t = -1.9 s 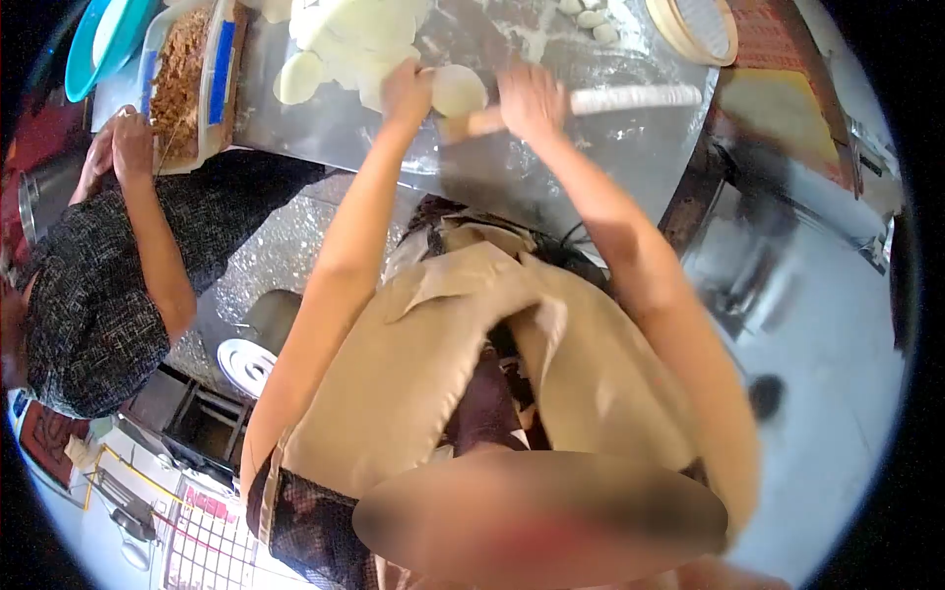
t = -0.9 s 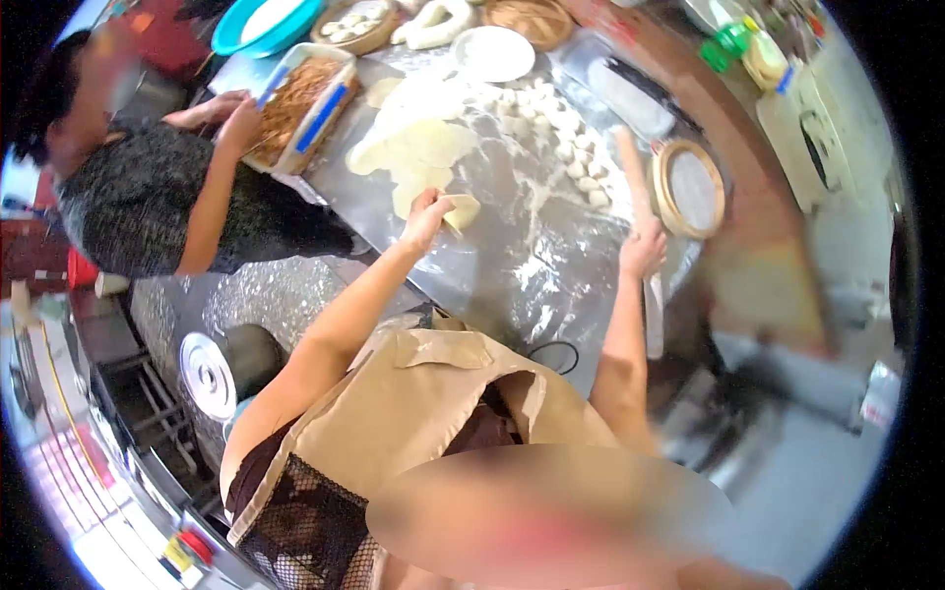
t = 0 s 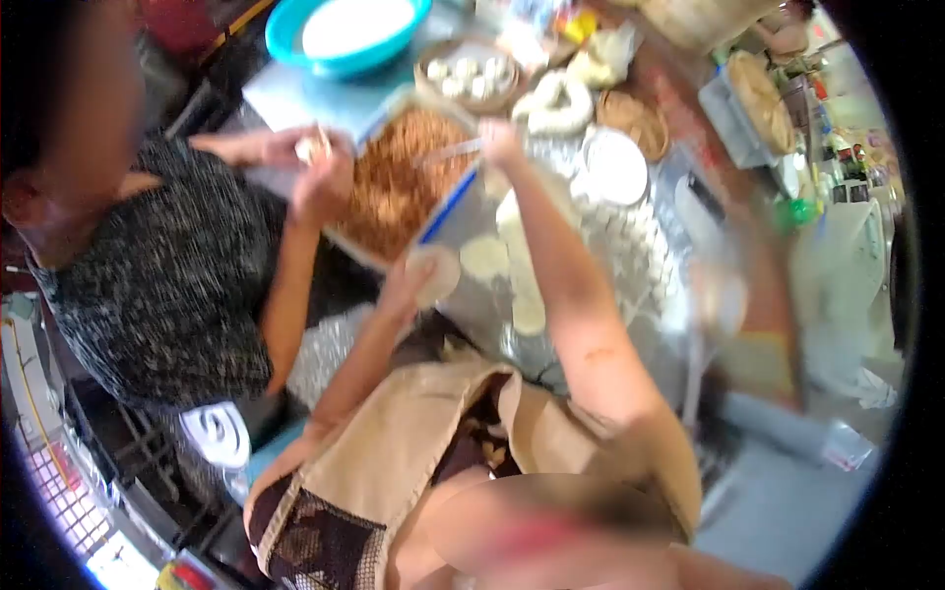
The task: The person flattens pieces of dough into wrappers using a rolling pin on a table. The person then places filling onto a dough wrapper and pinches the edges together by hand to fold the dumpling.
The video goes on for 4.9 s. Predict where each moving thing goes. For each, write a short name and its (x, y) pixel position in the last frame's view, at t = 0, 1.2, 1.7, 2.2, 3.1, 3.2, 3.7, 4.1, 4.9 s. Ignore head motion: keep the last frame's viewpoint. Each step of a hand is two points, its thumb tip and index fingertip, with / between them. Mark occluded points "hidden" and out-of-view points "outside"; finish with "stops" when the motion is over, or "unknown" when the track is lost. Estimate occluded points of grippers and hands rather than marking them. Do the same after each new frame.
round dough wrapper: (433, 274) (383, 269) (397, 255) (394, 259) (404, 261) stops
metal spoon: (455, 150) (414, 163) (459, 158) (453, 136) (473, 163) (452, 183) (480, 152) (461, 142) (434, 120)
left hand: (433, 265)/(432, 252) (378, 259)/(387, 241) (391, 244)/(410, 228) (384, 242)/(410, 236) (404, 247)/(413, 241) stops
right hand: (480, 129)/(482, 133) (411, 162)/(412, 158) (464, 144)/(463, 146) (462, 127)/(461, 129) (470, 153)/(468, 155) (448, 178)/(451, 184) (485, 140)/(487, 141) (458, 140)/(462, 135) (432, 117)/(432, 115)

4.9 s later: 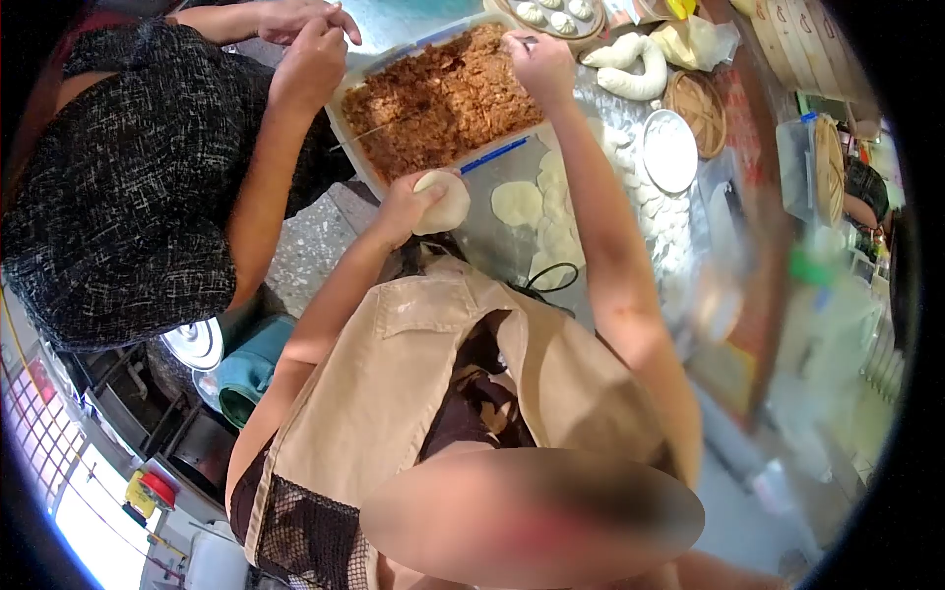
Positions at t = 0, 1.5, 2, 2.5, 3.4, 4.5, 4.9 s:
round dough wrapper: (440, 201) (441, 195) (442, 194) (448, 156) (486, 92) (494, 78) (544, 159)
metal spoon: (511, 44) (523, 36) (529, 47) (537, 89) (547, 103) (549, 89) (556, 95)
left hand: (444, 188)/(457, 180) (443, 178)/(455, 173) (444, 176)/(456, 171) (437, 130)/(458, 121) (457, 62)/(484, 59) (469, 43)/(500, 45) (560, 132)/(568, 134)
right hand: (510, 41)/(510, 38) (531, 27)/(531, 40) (539, 40)/(540, 39) (567, 83)/(559, 83) (585, 141)/(583, 127) (562, 90)/(573, 82) (582, 164)/(579, 154)

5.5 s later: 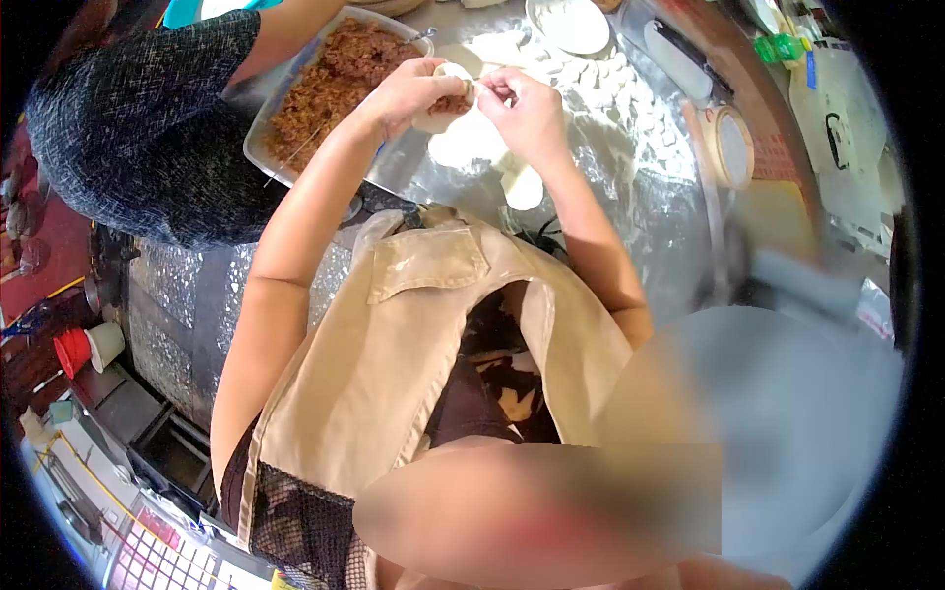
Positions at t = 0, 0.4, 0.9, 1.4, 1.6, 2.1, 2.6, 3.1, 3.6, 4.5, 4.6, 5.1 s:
round dough wrapper: (449, 97) (462, 98) (471, 107) (507, 134) (535, 142) (561, 130) (546, 116) (539, 105) (545, 107) stops
left hand: (465, 86)/(466, 84) (482, 94)/(480, 96) (476, 90)/(477, 87) (513, 121)/(509, 120) (542, 133)/(539, 132) (572, 119)/(567, 109) (554, 105)/(554, 100) (548, 106)/(546, 98) (550, 102)/(549, 104) (543, 98)/(551, 88) (542, 99)/(551, 90) (538, 102)/(546, 97)
right hand: (478, 93)/(482, 80) (488, 96)/(491, 88) (499, 110)/(502, 101) (532, 128)/(536, 121) (557, 143)/(559, 134) (580, 136)/(583, 133) (570, 126)/(573, 122) (563, 122)/(571, 116) (566, 121)/(571, 115) (565, 121)/(576, 112) (563, 124)/(573, 114) (561, 116)/(565, 111)

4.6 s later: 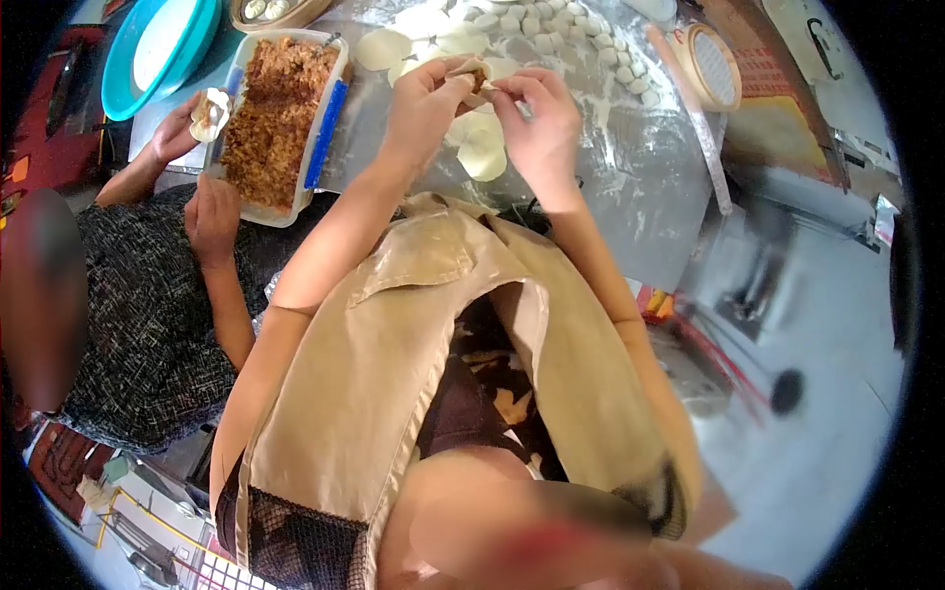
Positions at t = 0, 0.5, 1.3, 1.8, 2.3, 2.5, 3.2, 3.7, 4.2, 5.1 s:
round dough wrapper: (471, 80) (475, 83) (469, 94) (468, 103) (471, 106) (472, 105) (479, 95) (479, 96) (482, 108) (488, 69)
left hand: (467, 76)/(478, 60) (465, 79)/(475, 67) (465, 64)/(493, 83) (481, 74)/(481, 100) (472, 60)/(494, 100) (481, 63)/(496, 103) (484, 55)/(498, 102) (475, 51)/(501, 111) (492, 52)/(508, 115) (453, 21)/(513, 62)

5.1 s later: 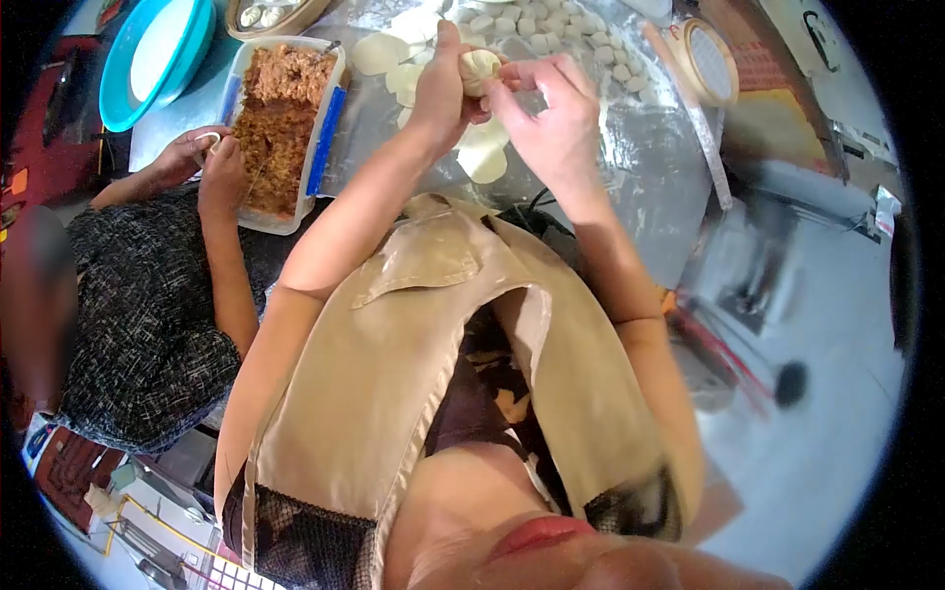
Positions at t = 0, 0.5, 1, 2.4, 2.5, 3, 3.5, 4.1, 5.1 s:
round dough wrapper: (478, 71) (482, 82) (490, 89) (553, 77) stops
round dough wrapper: hidden hidden hidden hidden hidden (366, 125) (293, 140) (276, 87) (307, 71)
metal spoon: (325, 52) (325, 52) (325, 52) (325, 52) (325, 52) (302, 60) (315, 47) (319, 48) hidden
left hand: (441, 24)/(503, 62) (457, 35)/(505, 78) (470, 45)/(516, 85) (474, 77)/(467, 68) (476, 77)/(469, 66) (351, 119)/(372, 99) (278, 138)/(294, 117) (240, 97)/(253, 70) (266, 75)/(291, 50)
right hand: (497, 91)/(510, 80) (501, 96)/(511, 92) (508, 109)/(519, 101) (386, 64)/(397, 16) (337, 62)/(337, 31) (305, 39)/(308, 47) (312, 30)/(309, 36) (355, 25)/(343, 33) (374, 108)/(353, 93)

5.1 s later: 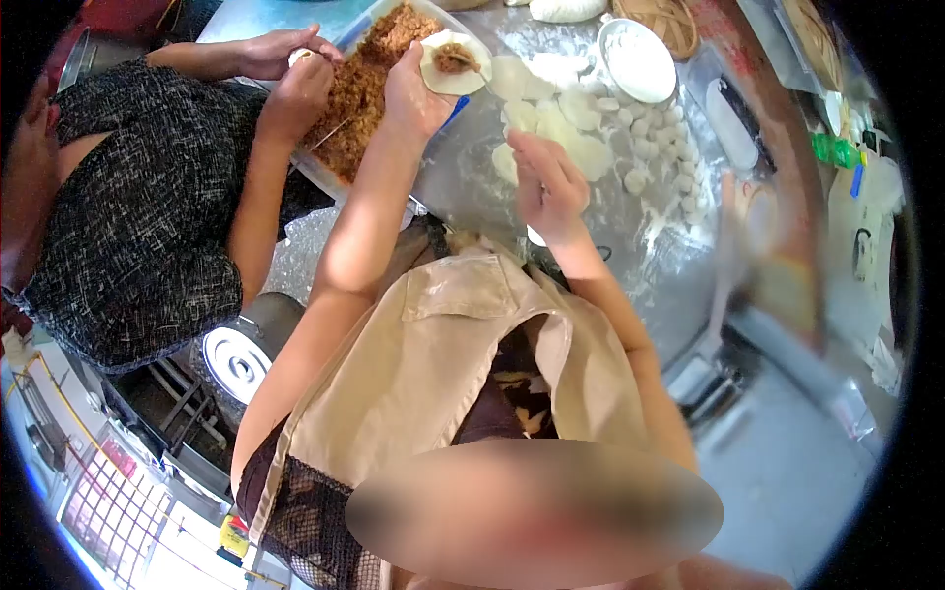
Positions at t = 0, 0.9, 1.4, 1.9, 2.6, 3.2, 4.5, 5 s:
round dough wrapper: (455, 63) (548, 154) (583, 183) (587, 196) (584, 199) (598, 196) (599, 196) (602, 223)
left hand: (415, 41)/(451, 33) (557, 134)/(571, 133) (601, 173)/(602, 163) (608, 174)/(605, 170) (602, 189)/(597, 171) (608, 196)/(613, 181) (604, 199)/(613, 179) (608, 218)/(616, 210)
right hand: (521, 156)/(516, 135) (582, 163)/(582, 156) (621, 193)/(623, 185) (624, 210)/(630, 197) (618, 207)/(625, 195) (617, 216)/(625, 210) (610, 221)/(619, 217) (618, 244)/(624, 248)

